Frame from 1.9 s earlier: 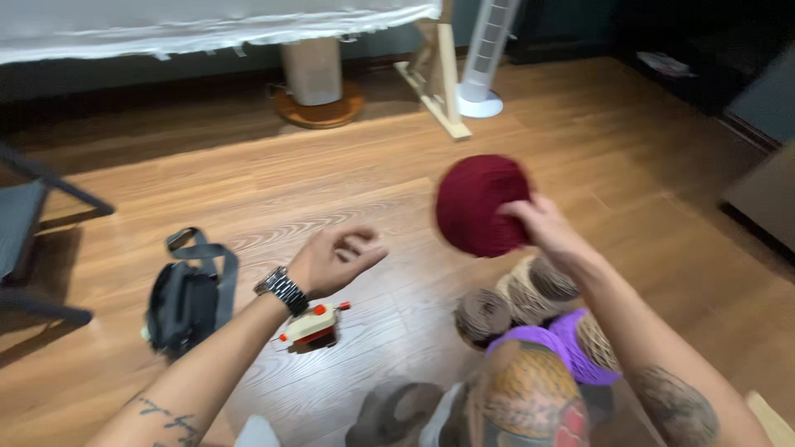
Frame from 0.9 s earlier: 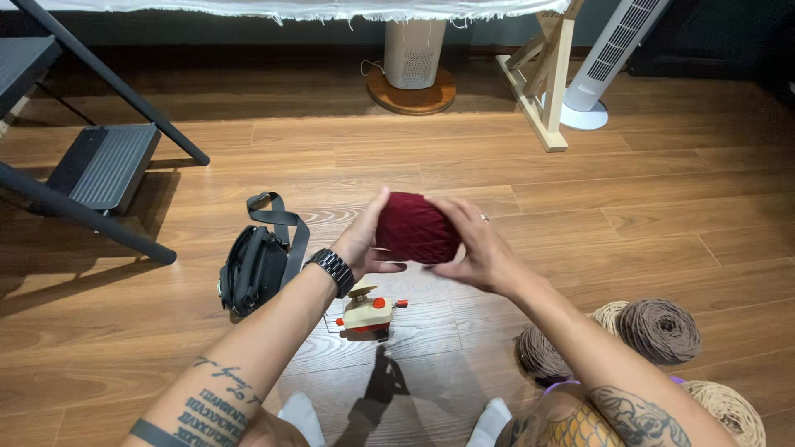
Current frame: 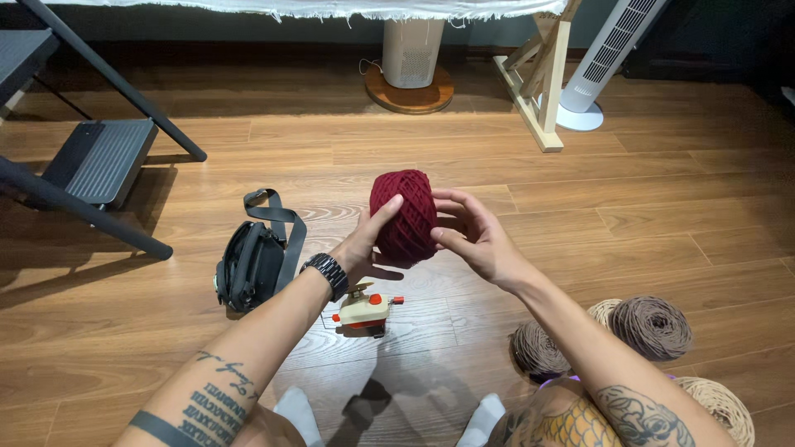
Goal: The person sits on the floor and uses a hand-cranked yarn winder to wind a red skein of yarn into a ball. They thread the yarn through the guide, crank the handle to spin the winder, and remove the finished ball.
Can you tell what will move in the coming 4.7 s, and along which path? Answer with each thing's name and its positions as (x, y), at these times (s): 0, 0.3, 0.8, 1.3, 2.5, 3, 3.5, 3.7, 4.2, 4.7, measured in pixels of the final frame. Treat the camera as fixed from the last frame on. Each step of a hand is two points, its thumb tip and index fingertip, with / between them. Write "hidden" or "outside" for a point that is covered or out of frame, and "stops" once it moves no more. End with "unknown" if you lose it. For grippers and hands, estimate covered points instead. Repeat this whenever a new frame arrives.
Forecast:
dark red yarn skein: (402, 217) (414, 212) (418, 224) (408, 228) (406, 216) (405, 215) (407, 241) (378, 204) (295, 213) (324, 266)
left hand: (401, 193)/(387, 205) (390, 187)/(396, 213) (419, 231)/(408, 222) (408, 227)/(394, 224) (417, 248)/(393, 223) (416, 252)/(392, 225) (399, 273)/(390, 242) (369, 213)/(358, 201) (310, 227)/(287, 217) (329, 289)/(320, 272)
right hand: (430, 231)/(434, 189) (425, 237)/(440, 178) (445, 209)/(450, 189) (420, 236)/(420, 217) (446, 211)/(443, 208) (440, 218)/(443, 211) (490, 198)/(486, 200) (483, 227)/(482, 232) (477, 222)/(473, 225) (475, 195)/(470, 190)

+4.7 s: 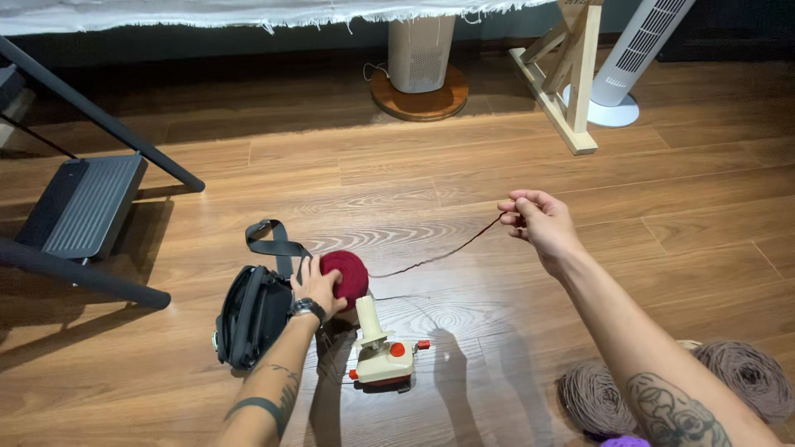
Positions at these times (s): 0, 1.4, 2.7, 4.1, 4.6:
cream and red hand-cranked yarn winder: (381, 359) (384, 381) hidden hidden hidden
left hand: (348, 301)/(339, 283) (337, 330)/(363, 337) (392, 244)/(430, 272) (391, 255)/(439, 285) (402, 258)/(442, 286)
right hand: (517, 202)/(511, 196) (506, 157)/(512, 149) (468, 266)/(453, 251) (503, 252)/(496, 237) (508, 234)/(511, 269)

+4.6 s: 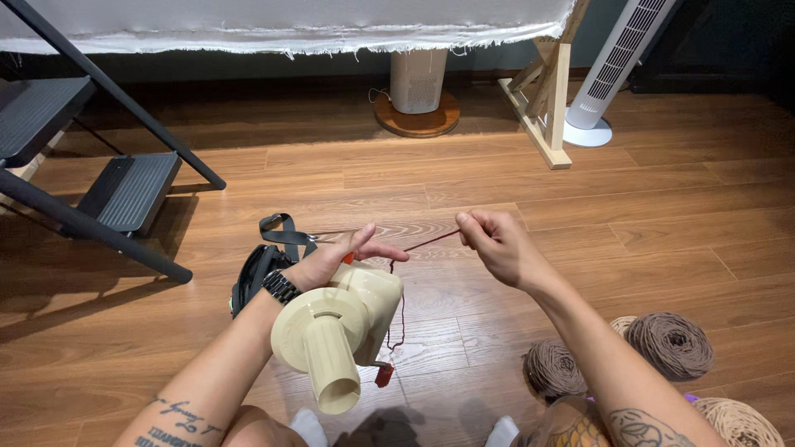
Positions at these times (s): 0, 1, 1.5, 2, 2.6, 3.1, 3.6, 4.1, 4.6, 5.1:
cream and red hand-cranked yarn winder: (352, 315) (337, 328) (337, 322) (337, 324) (341, 321) (341, 320) (341, 320) (339, 320) (340, 324) (350, 311)
left hand: (372, 230)/(407, 259) (383, 254)/(375, 280) (375, 247)/(354, 277) (376, 250)/(355, 278) (382, 244)/(356, 278) (382, 244)/(354, 280) (383, 246)/(356, 280) (383, 244)/(357, 279) (382, 247)/(367, 278) (358, 235)/(370, 273)
right hand: (457, 215)/(461, 244) (434, 255)/(430, 244) (432, 281)/(420, 273) (432, 289)/(422, 281) (434, 292)/(426, 287) (435, 288)/(425, 287) (434, 288)/(427, 289) (430, 295)/(413, 275) (419, 276)/(410, 278) (459, 244)/(459, 224)

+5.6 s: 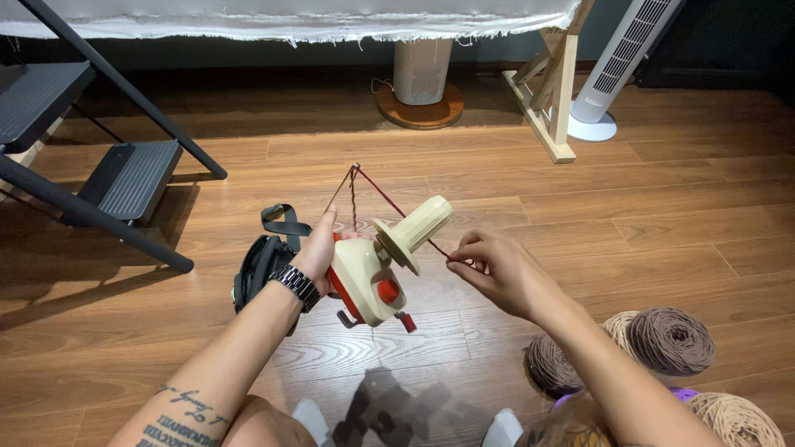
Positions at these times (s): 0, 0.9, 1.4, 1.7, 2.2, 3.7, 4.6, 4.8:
cream and red hand-cranked yarn winder: (370, 273) (362, 264) (365, 288) (378, 271) (381, 276) (385, 284) (412, 276) (414, 277)
left hand: (332, 205)/(369, 244) (325, 193)/(369, 225) (362, 210)/(391, 252) (339, 202)/(382, 237) (336, 209)/(382, 246) (364, 220)/(397, 240) (368, 215)/(413, 238) (368, 218)/(412, 240)
right hand: (455, 265)/(452, 266) (435, 264)/(433, 276) (434, 255)/(426, 248) (450, 242)/(444, 238) (449, 242)/(440, 235) (435, 243)/(444, 244) (455, 224)/(460, 207) (464, 222)/(459, 213)

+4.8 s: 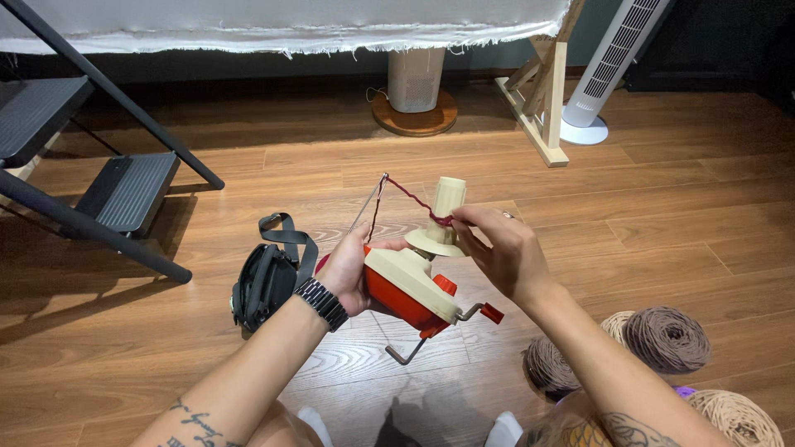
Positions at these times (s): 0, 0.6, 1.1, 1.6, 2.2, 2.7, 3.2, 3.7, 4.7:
right hand: (458, 225)/(453, 217) (452, 227)/(450, 223) (458, 218)/(456, 215) (455, 219)/(450, 214) (462, 219)/(456, 214) (455, 219)/(455, 218) (454, 242)/(459, 233) (460, 225)/(458, 218) (466, 217)/(463, 213)

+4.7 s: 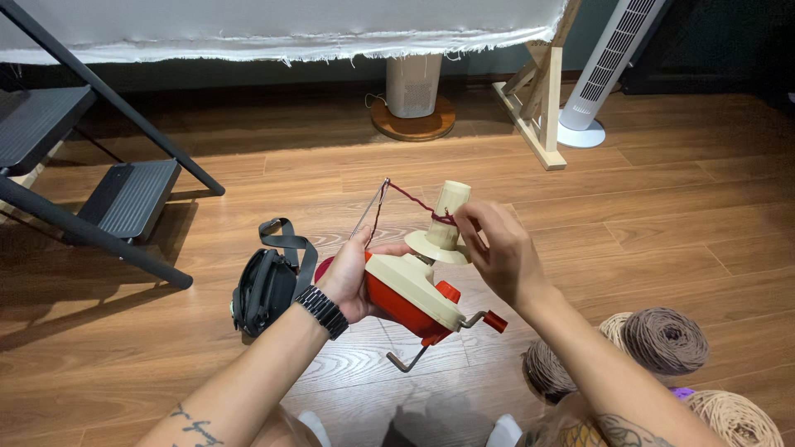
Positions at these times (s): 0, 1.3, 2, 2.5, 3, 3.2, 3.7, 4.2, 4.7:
cream and red hand-cranked yarn winder: (412, 287) (409, 277) (391, 253) (392, 248) (390, 248) (390, 248) (396, 246) (407, 241) (390, 234)
left hand: (364, 225)/(411, 248) (353, 220)/(405, 243) (321, 209)/(374, 221) (315, 197)/(334, 205) (317, 198)/(328, 205) (319, 202)/(355, 213) (337, 177)/(362, 228) (389, 221)/(381, 222) (371, 212)/(358, 215)
right hand: (461, 219)/(458, 215) (462, 221)/(467, 197) (460, 256)/(448, 258) (464, 244)/(453, 244) (465, 247)/(452, 248) (465, 246)/(453, 246) (470, 239)/(461, 239) (477, 231)/(467, 231) (453, 260)/(435, 247)

